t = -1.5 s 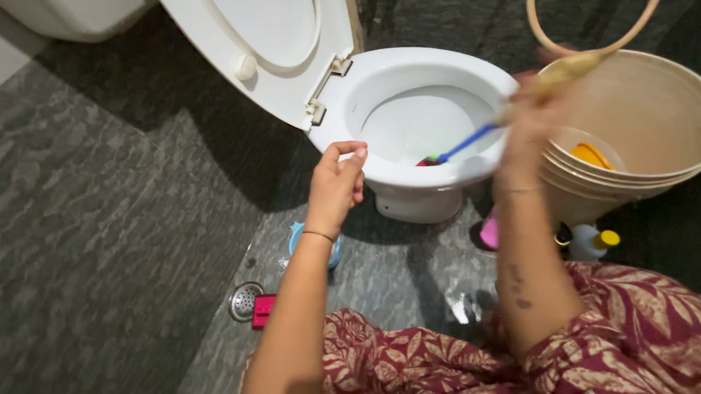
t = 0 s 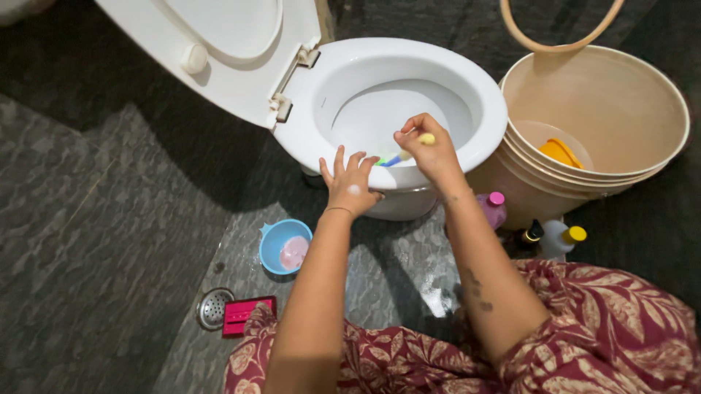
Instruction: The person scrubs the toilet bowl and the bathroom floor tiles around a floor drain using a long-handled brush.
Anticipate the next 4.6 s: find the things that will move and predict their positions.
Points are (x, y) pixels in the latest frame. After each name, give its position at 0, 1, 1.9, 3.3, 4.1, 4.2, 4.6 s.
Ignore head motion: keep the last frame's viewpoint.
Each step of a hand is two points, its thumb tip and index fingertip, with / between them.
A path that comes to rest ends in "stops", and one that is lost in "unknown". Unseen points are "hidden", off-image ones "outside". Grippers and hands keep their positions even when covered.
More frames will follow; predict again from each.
long-handled brush with green bristles: (399, 158) (436, 155) (438, 160) (186, 235) (229, 227) (210, 250) (159, 329)
pink rectangular hand scrubber: (248, 315) (248, 315) (248, 315) hidden (206, 368) (210, 370) (195, 374)
left hand: (383, 198)/(379, 159) (387, 203)/(361, 147) (383, 209)/(374, 168) (205, 305)/(225, 281) (211, 369)/(201, 361) (212, 371)/(201, 362) (225, 365)/(186, 355)
right hand: (401, 134)/(409, 131) (457, 125)/(453, 116) (442, 146)/(443, 138) (123, 359)/(130, 376) (300, 325)/(297, 325) (270, 325)/(268, 324) (168, 340)/(164, 351)

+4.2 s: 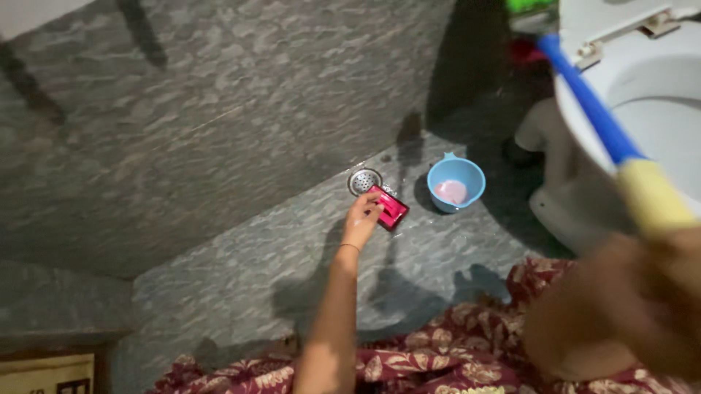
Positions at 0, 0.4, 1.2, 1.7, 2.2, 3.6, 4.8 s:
long-handled brush with green bristles: (608, 131) (425, 155) (335, 202) (336, 221) (337, 240) (345, 224) (308, 242)
left hand: (381, 207)/(378, 195) (405, 215)/(388, 184) (356, 225)/(373, 224) (329, 238)/(342, 234) (355, 259)/(364, 262) (340, 256)/(346, 254) (324, 253)/(331, 250)
right hand: (603, 250)/(578, 243) (423, 168)/(417, 174) (356, 213)/(348, 213) (343, 248)/(338, 232) (354, 266)/(349, 248) (355, 248)/(355, 243) (323, 262)/(317, 262)

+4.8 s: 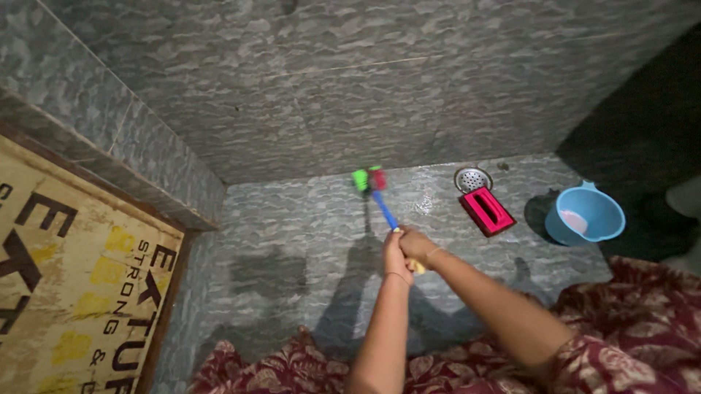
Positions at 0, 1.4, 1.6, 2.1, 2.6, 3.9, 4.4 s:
long-handled brush with green bristles: (388, 214) (358, 246) (376, 236) (379, 227) (448, 213) (355, 234) (431, 213)
left hand: (399, 231)/(405, 230) (385, 241)/(390, 248) (373, 243)/(376, 243) (386, 232)/(388, 231) (373, 234)/(361, 231) (385, 235)/(394, 242) (426, 240)/(428, 247)
right hand: (396, 238)/(389, 236) (386, 264)/(379, 262) (403, 256)/(397, 252) (397, 258)/(397, 250) (467, 245)/(465, 238) (393, 252)/(384, 244) (428, 238)/(422, 243)

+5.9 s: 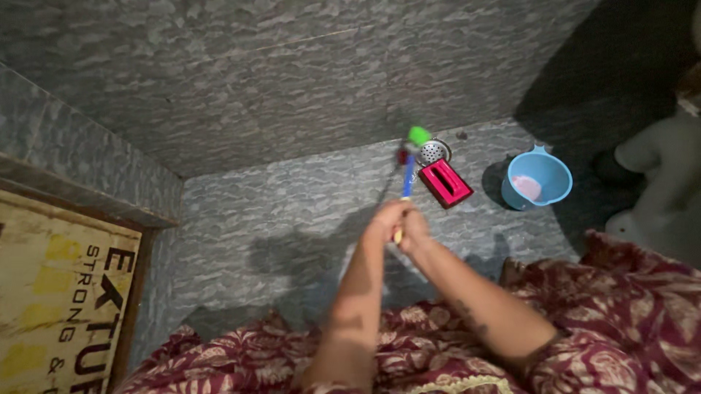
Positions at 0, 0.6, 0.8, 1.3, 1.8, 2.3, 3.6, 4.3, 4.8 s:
long-handled brush with green bristles: (407, 184) (388, 196) (435, 198) (402, 201) (366, 198) (426, 187) (417, 198) (369, 211) (373, 207)
left hand: (411, 205)/(410, 208) (399, 221)/(396, 215) (431, 224)/(433, 221) (409, 227)/(403, 218) (395, 213)/(382, 210) (384, 222)/(386, 220) (371, 219)/(371, 215) (362, 216)/(369, 214) (366, 219)/(371, 220)
right hand: (402, 207)/(393, 208) (392, 224)/(384, 223) (427, 218)/(417, 217) (394, 224)/(387, 227) (394, 221)/(389, 225) (436, 221)/(442, 205) (437, 223)/(441, 215) (399, 239)/(402, 231) (397, 237)/(397, 227)

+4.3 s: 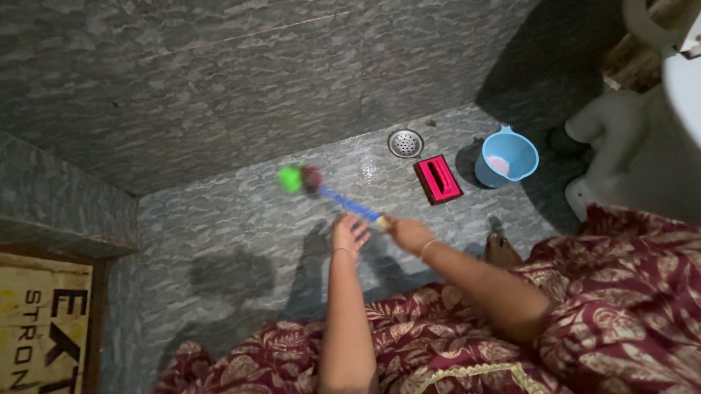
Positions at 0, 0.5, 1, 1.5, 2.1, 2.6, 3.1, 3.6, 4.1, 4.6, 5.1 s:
long-handled brush with green bristles: (354, 207) (356, 204) (402, 182) (326, 205) (407, 184) (303, 225) (374, 199) (336, 209) (309, 211) (295, 216) (232, 360)
left hand: (347, 214)/(353, 211) (351, 216)/(356, 217) (337, 219)/(341, 219) (328, 228)/(337, 230) (324, 233)/(327, 231) (337, 218)/(340, 221) (360, 224)/(351, 223) (345, 235)/(354, 238) (302, 258)/(312, 259) (316, 234)/(328, 235) (274, 328)/(288, 316)
right hand: (387, 231)/(388, 223) (384, 230)/(382, 220) (428, 202)/(432, 192) (352, 233)/(350, 216) (430, 204)/(436, 200) (346, 243)/(339, 237) (386, 230)/(384, 229) (347, 235)/(341, 239) (307, 244)/(305, 243) (315, 226)/(311, 236) (284, 336)/(273, 340)

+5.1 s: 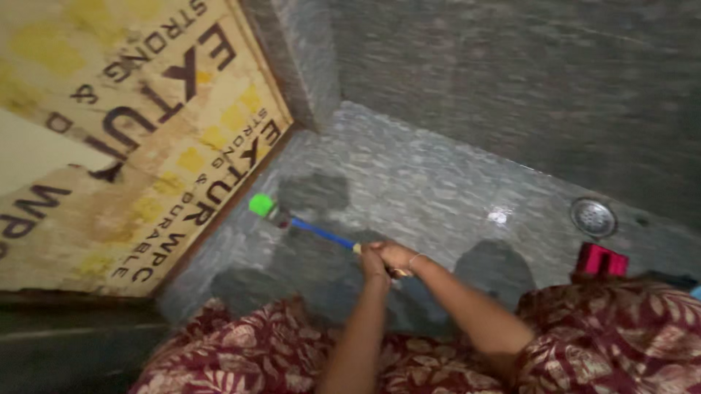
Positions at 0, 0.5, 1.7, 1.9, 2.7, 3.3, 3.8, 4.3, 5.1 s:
long-handled brush with green bristles: (330, 236) (339, 216) (368, 197) (425, 180) (522, 216) (360, 222) (434, 216) (392, 208) (390, 215)
left hand: (370, 242)/(385, 242) (363, 243)/(372, 254) (379, 230)/(384, 230) (389, 230)/(393, 229) (439, 224)/(439, 222) (399, 240)/(394, 233) (416, 246)/(412, 242) (401, 240)/(394, 230) (405, 244)/(408, 244)
right hand: (375, 254)/(364, 249) (355, 257)/(351, 259) (390, 228)/(391, 221) (436, 210)/(437, 209) (516, 251)/(512, 256) (392, 252)/(389, 258) (424, 255)/(422, 252) (414, 241)/(411, 244) (411, 251)/(406, 251)

